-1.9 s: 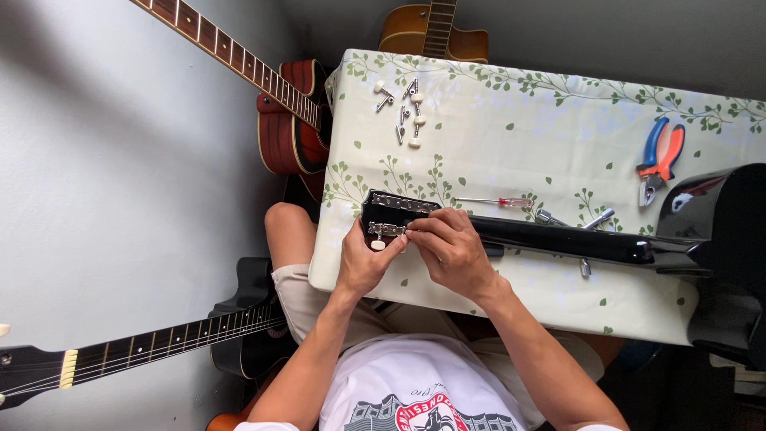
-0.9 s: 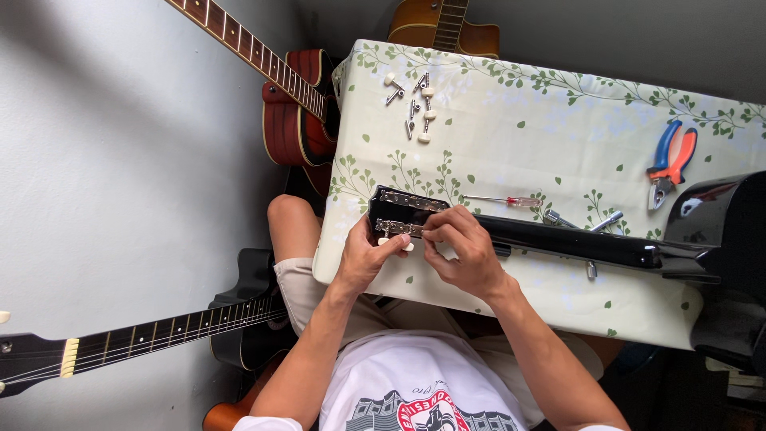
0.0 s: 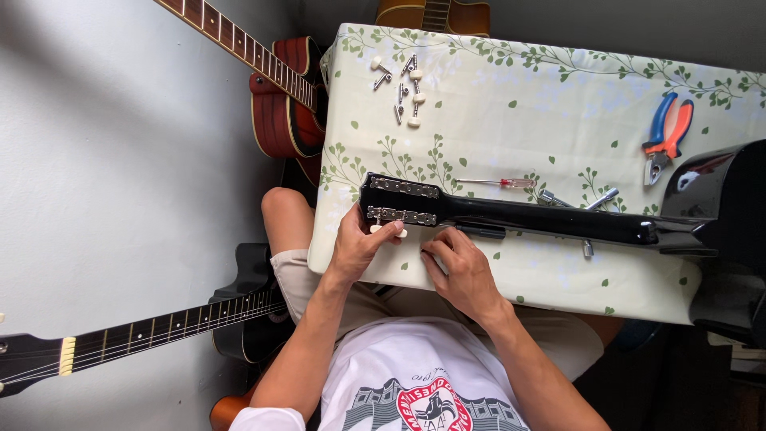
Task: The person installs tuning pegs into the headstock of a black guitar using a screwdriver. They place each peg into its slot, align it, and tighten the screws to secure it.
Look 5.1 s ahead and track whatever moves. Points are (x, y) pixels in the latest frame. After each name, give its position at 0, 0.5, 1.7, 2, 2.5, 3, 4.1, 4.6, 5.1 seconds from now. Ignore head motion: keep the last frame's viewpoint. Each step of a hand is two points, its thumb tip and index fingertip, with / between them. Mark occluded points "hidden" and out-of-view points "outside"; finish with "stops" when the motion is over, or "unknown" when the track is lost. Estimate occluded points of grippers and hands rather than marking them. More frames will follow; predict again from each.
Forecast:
left hand: (402, 224)/(389, 210) (401, 223)/(388, 211) (401, 207)/(395, 220) (405, 209)/(396, 220) (412, 217)/(398, 212) (407, 216)/(392, 210) (404, 219)/(391, 211) stops
right hand: (426, 253)/(426, 250) (430, 257)/(432, 256) (420, 232)/(417, 232) (423, 222)/(419, 223) (424, 221)/(420, 224) (427, 215)/(422, 215) (409, 215)/(414, 208) (406, 211)/(422, 170) (406, 215)/(401, 175)

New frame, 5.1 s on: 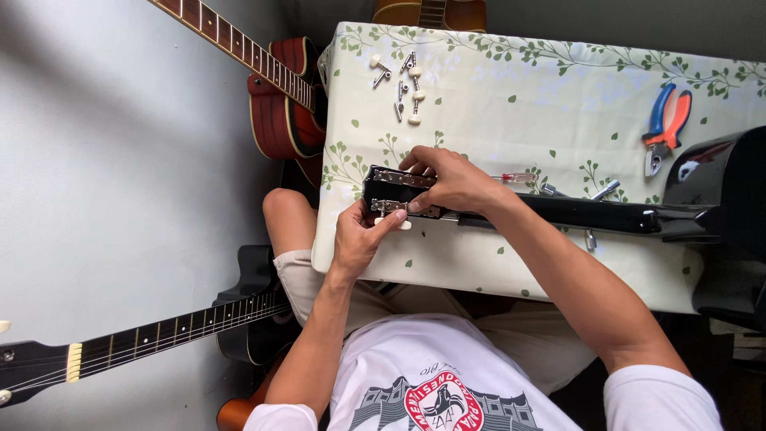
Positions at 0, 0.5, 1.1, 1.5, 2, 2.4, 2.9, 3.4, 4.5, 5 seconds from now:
black acoustic guitar: (625, 218) (626, 211) (623, 201) (623, 200) (614, 197) (614, 196) (621, 199) (628, 199) (629, 201) (621, 203)
left hand: (405, 213)/(396, 207) (405, 211)/(395, 206) (404, 209)/(394, 204) (391, 200)/(391, 206) stops
right hand: (411, 209)/(404, 170) (423, 168)/(427, 142) (431, 231)/(426, 234) (431, 231)/(428, 227) (417, 199)/(413, 195) (502, 158)/(501, 154) (514, 216)/(508, 211) (495, 216)/(489, 213) (485, 229)/(486, 231) (428, 209)/(428, 205)

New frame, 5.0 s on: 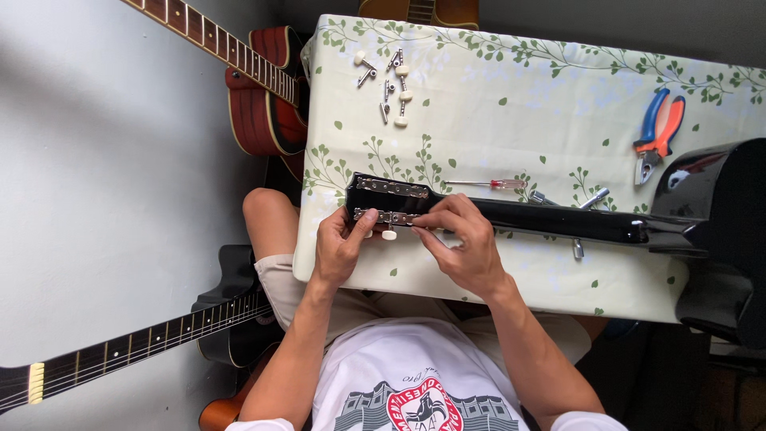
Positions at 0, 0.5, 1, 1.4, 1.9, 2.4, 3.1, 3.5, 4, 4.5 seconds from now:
black-handled screwdriver: (470, 220) (470, 220) (470, 220) (451, 253) (453, 237) (418, 215) (406, 218) (389, 223) (372, 230) (376, 238)
black acoustic guitar: (614, 226) (589, 226) (594, 225) (611, 228) (608, 229) (600, 226) (600, 227) (598, 229) (597, 232) (592, 234)
right hand: (415, 226)/(414, 223) (397, 220)/(394, 217) (467, 226)/(470, 221) (472, 259)/(479, 246) (472, 243)/(485, 229) (450, 221)/(456, 208) (435, 226)/(442, 210) (416, 224)/(412, 205) (404, 226)/(414, 222) (420, 238)/(425, 221)

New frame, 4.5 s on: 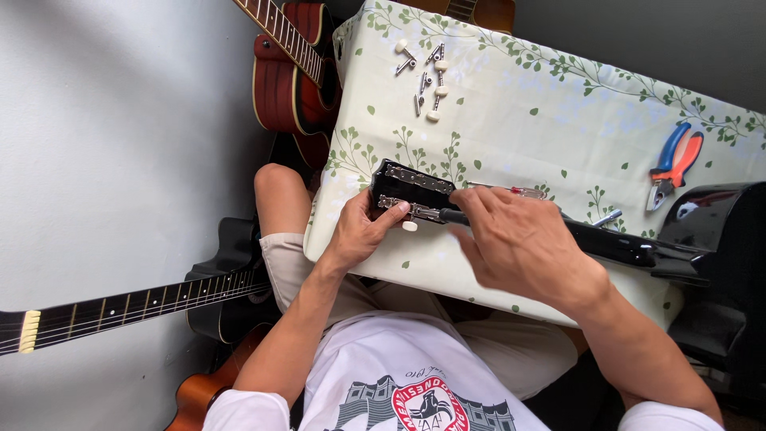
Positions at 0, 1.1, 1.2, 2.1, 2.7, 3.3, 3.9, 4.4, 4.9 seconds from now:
black-handled screwdriver: (450, 215) (429, 218) (429, 219) (419, 220) (426, 221) (421, 227) (418, 224) (416, 225) (423, 219)
right hand: (458, 229)/(464, 213) (447, 223)/(470, 215) (449, 238)/(463, 215) (442, 228)/(468, 219) (452, 225)/(462, 218) (454, 232)/(454, 237) (459, 239)/(461, 242) (467, 235)/(460, 228) (453, 225)/(466, 221)

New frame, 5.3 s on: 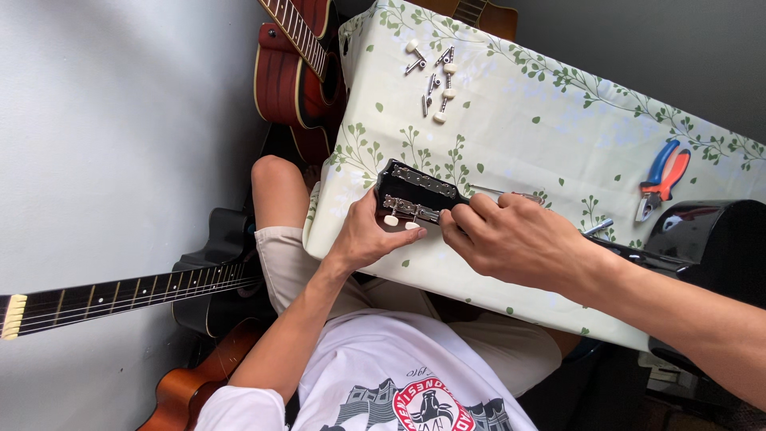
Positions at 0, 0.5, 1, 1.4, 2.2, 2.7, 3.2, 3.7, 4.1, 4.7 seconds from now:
left hand: (422, 236)/(404, 203) (417, 242)/(403, 201) (418, 233)/(404, 201) (412, 236)/(401, 203) (407, 221)/(397, 204) stops
right hand: (475, 224)/(467, 229) (478, 221)/(470, 215) (457, 226)/(469, 221) (471, 238)/(468, 239) (464, 241)/(464, 243) (476, 237)/(473, 238) (463, 235)/(467, 224) (471, 242)/(459, 229) (471, 236)/(469, 236) (466, 233)/(476, 228)

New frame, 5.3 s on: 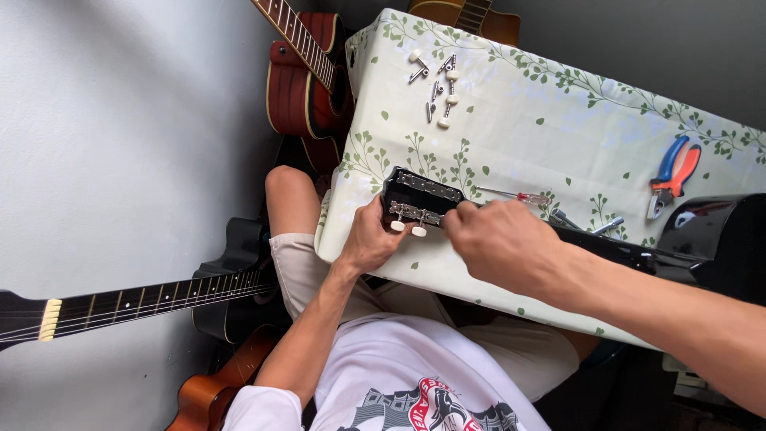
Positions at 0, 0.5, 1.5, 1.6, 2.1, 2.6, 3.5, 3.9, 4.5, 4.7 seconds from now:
black acoustic guitar: (628, 255) (630, 253) (624, 254) (622, 254) (623, 250) (652, 226) (611, 248) (647, 228) (618, 250) (654, 233)
right hand: (470, 237)/(473, 237) (477, 237)/(478, 239) (484, 239)/(475, 231) (482, 242)/(479, 229) (476, 236)/(474, 239) (471, 230)/(469, 229) (471, 231)/(466, 222) (471, 236)/(470, 229) (475, 239)/(458, 230) (478, 238)/(465, 225)

